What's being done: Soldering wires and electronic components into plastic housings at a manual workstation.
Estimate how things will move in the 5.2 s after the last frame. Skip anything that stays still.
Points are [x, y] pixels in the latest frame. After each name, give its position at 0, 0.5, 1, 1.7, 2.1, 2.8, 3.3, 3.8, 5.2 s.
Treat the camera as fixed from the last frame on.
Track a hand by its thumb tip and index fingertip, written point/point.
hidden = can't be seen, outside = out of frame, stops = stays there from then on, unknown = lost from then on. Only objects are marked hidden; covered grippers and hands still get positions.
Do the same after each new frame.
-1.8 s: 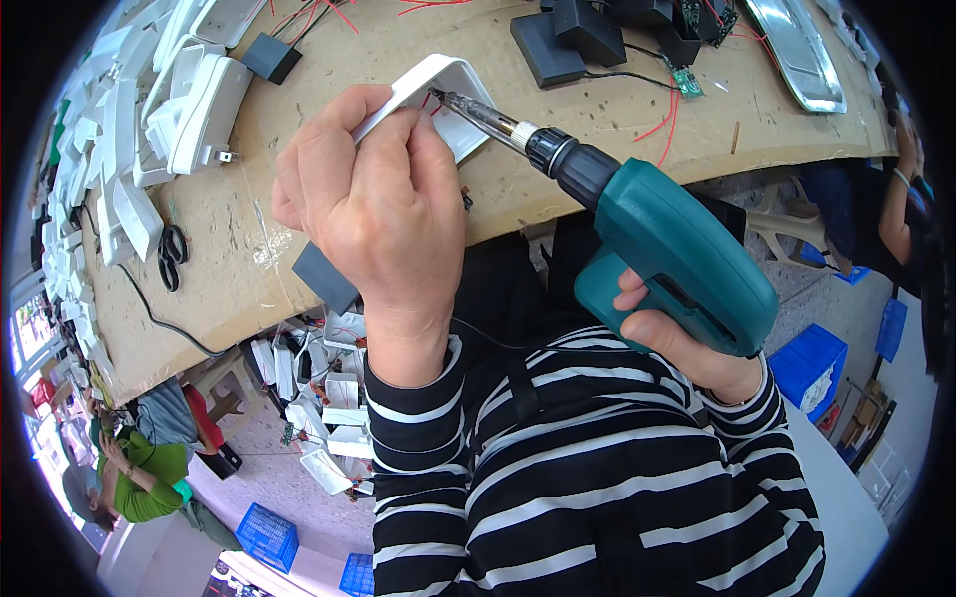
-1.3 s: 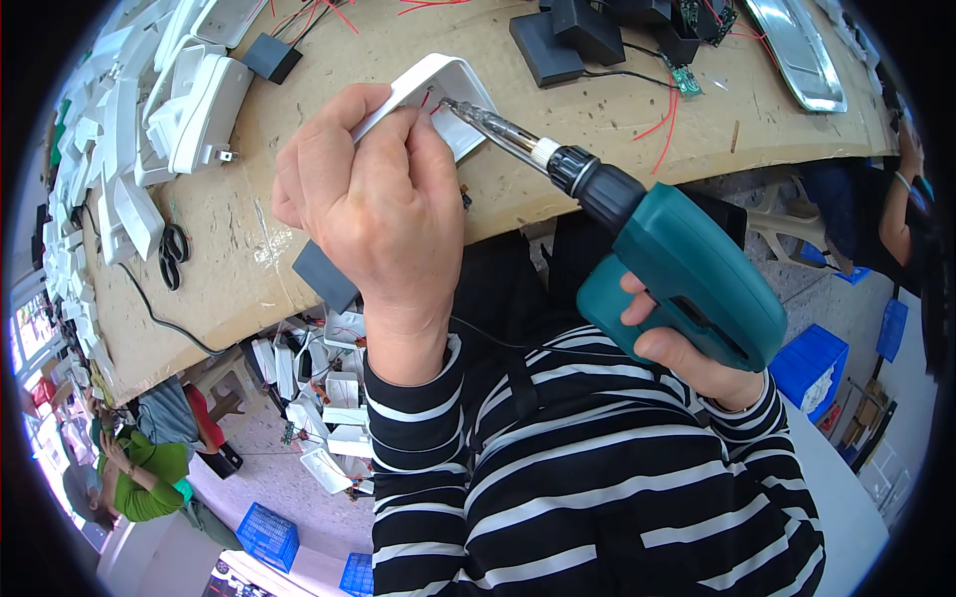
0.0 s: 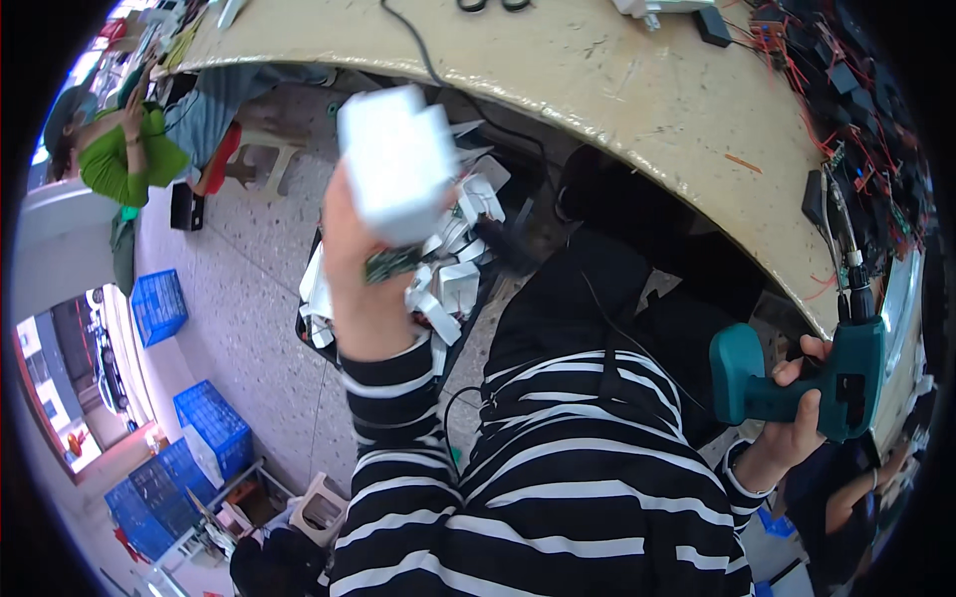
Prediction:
teal soldering gun: [848, 366] [848, 347] [846, 337] [849, 350] [848, 383] [847, 385] [848, 380] [847, 377] [827, 208]
white plastic housing: [397, 161] [392, 276] [392, 276] hidden hidden hidden hidden hidden hidden
white plastic housing: hidden [372, 329] [320, 282] outside [754, 160] stops
black box with circuit board and red wires: hidden hidden hidden hidden hidden [794, 39] [766, 38] outside hidden
left hand: [397, 192]/[404, 126] [378, 328]/[361, 327] [322, 297]/[309, 285] outside [733, 155]/[751, 131] [756, 16]/[761, 10] unknown
right hand: [810, 395]/[834, 338] [813, 379]/[838, 313] [818, 378]/[827, 305] [824, 382]/[835, 318] [819, 408]/[836, 347] [820, 409]/[838, 352] [823, 405]/[838, 348] [821, 402]/[838, 344] [826, 257]/[774, 165]

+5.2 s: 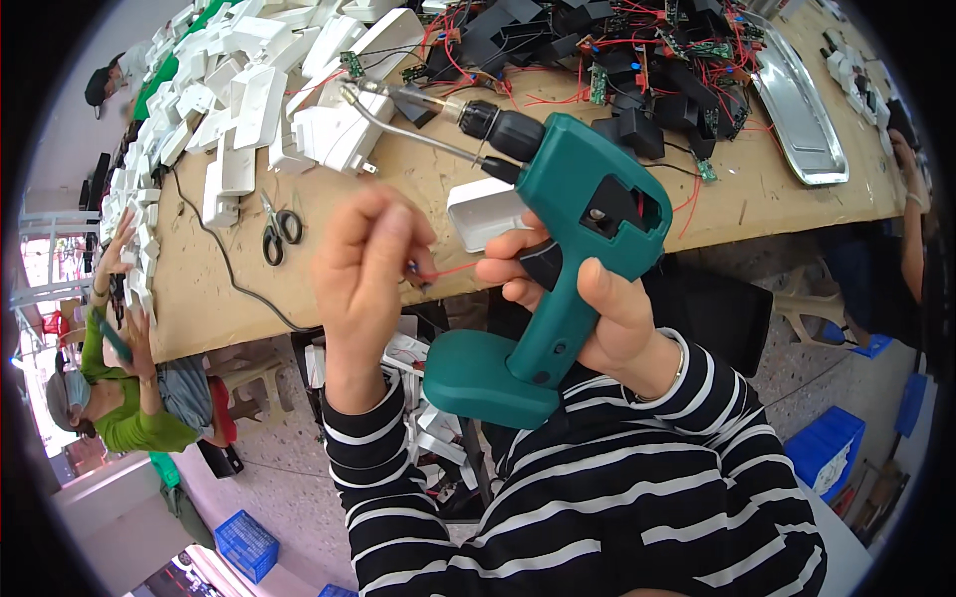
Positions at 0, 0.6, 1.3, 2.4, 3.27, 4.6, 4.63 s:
teal soldering gun: [583, 194] [645, 201] [744, 249] [670, 329] [664, 307] [662, 298] [662, 298]
white plastic housing: [493, 212] [493, 212] [493, 212] [518, 190] stops
left hand: [396, 215]/[414, 212] [493, 243]/[495, 229] [512, 236]/[514, 226] [508, 207]/[505, 202] [508, 208]/[507, 199] stops
right hand: [595, 260]/[517, 205] [643, 237]/[595, 176] [720, 315]/[689, 234] [623, 392]/[643, 331] [615, 376]/[634, 316] stops

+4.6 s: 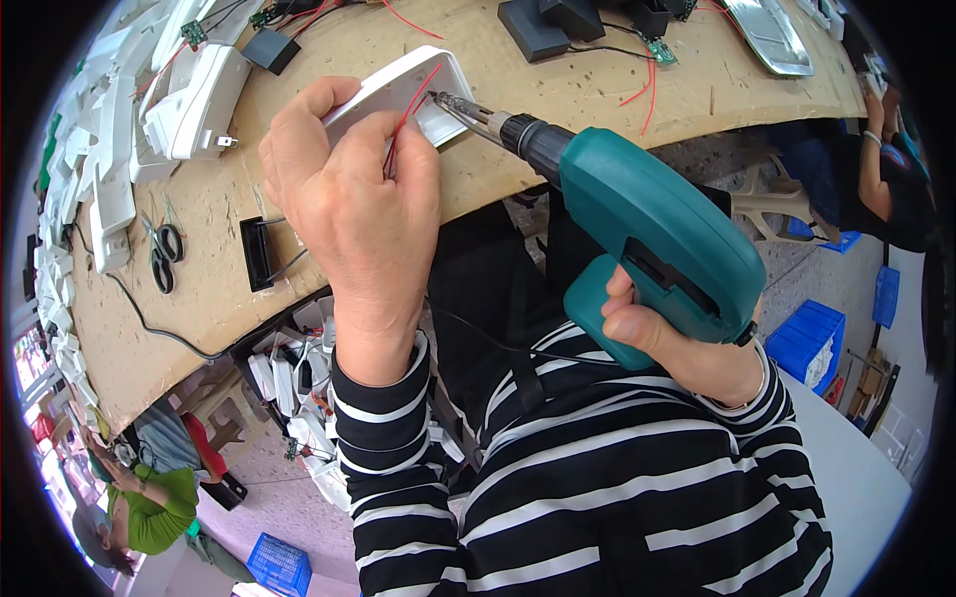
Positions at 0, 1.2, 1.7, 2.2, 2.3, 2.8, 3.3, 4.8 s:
teal soldering gun: [639, 213] [646, 219] [638, 216] [640, 218] [641, 220] [680, 246] [723, 249] [673, 260]
right hand: [599, 334]/[615, 246] [600, 335]/[608, 258] [593, 334]/[605, 250] [593, 330]/[603, 251] [595, 330]/[605, 254] [626, 356]/[629, 275] [683, 362]/[658, 242] [618, 360]/[627, 275]

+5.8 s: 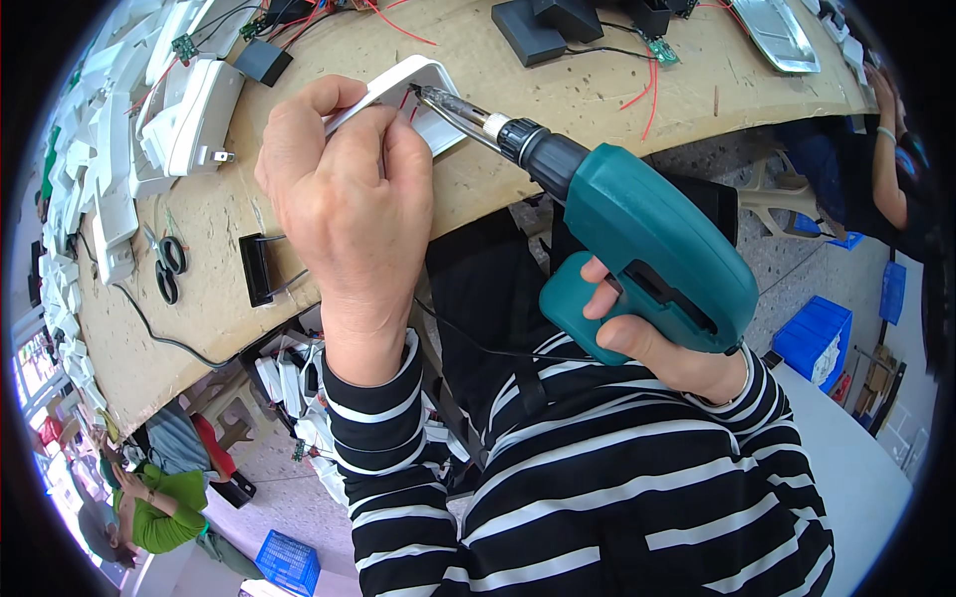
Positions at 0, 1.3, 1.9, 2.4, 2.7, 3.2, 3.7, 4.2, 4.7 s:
teal soldering gun: [642, 231] [632, 230] [636, 236] [634, 238] [628, 239] [633, 246] [686, 281] [733, 245] [797, 142]
white plastic housing: [399, 110] [399, 111] [399, 111] [400, 110] [402, 110] [402, 110] [400, 111] [385, 125] [203, 308]
left hand: [391, 126]/[393, 116] [393, 122]/[390, 114] [392, 121]/[389, 113] [391, 122]/[390, 112] [392, 120]/[391, 113] [395, 120]/[393, 113] [391, 121]/[393, 111] [397, 148]/[333, 82] [255, 352]/[159, 309]
right hand: [589, 336]/[603, 275] [581, 337]/[606, 243] [583, 345]/[601, 265] [579, 344]/[601, 256] [576, 339]/[604, 239] [579, 346]/[606, 244] [608, 383]/[623, 318] [690, 353]/[673, 214] [791, 225]/[735, 131]

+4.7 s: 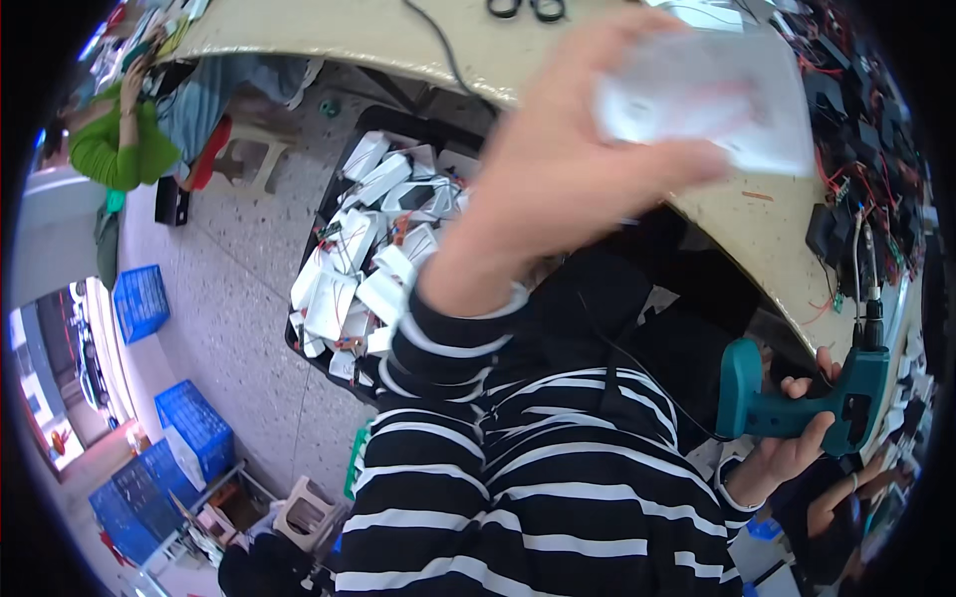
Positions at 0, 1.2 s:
teal soldering gun: [854, 391] [852, 362]
left hand: [692, 160]/[665, 39] [321, 236]/[306, 209]
right hand: [825, 422]/[833, 363] [829, 396]/[835, 328]

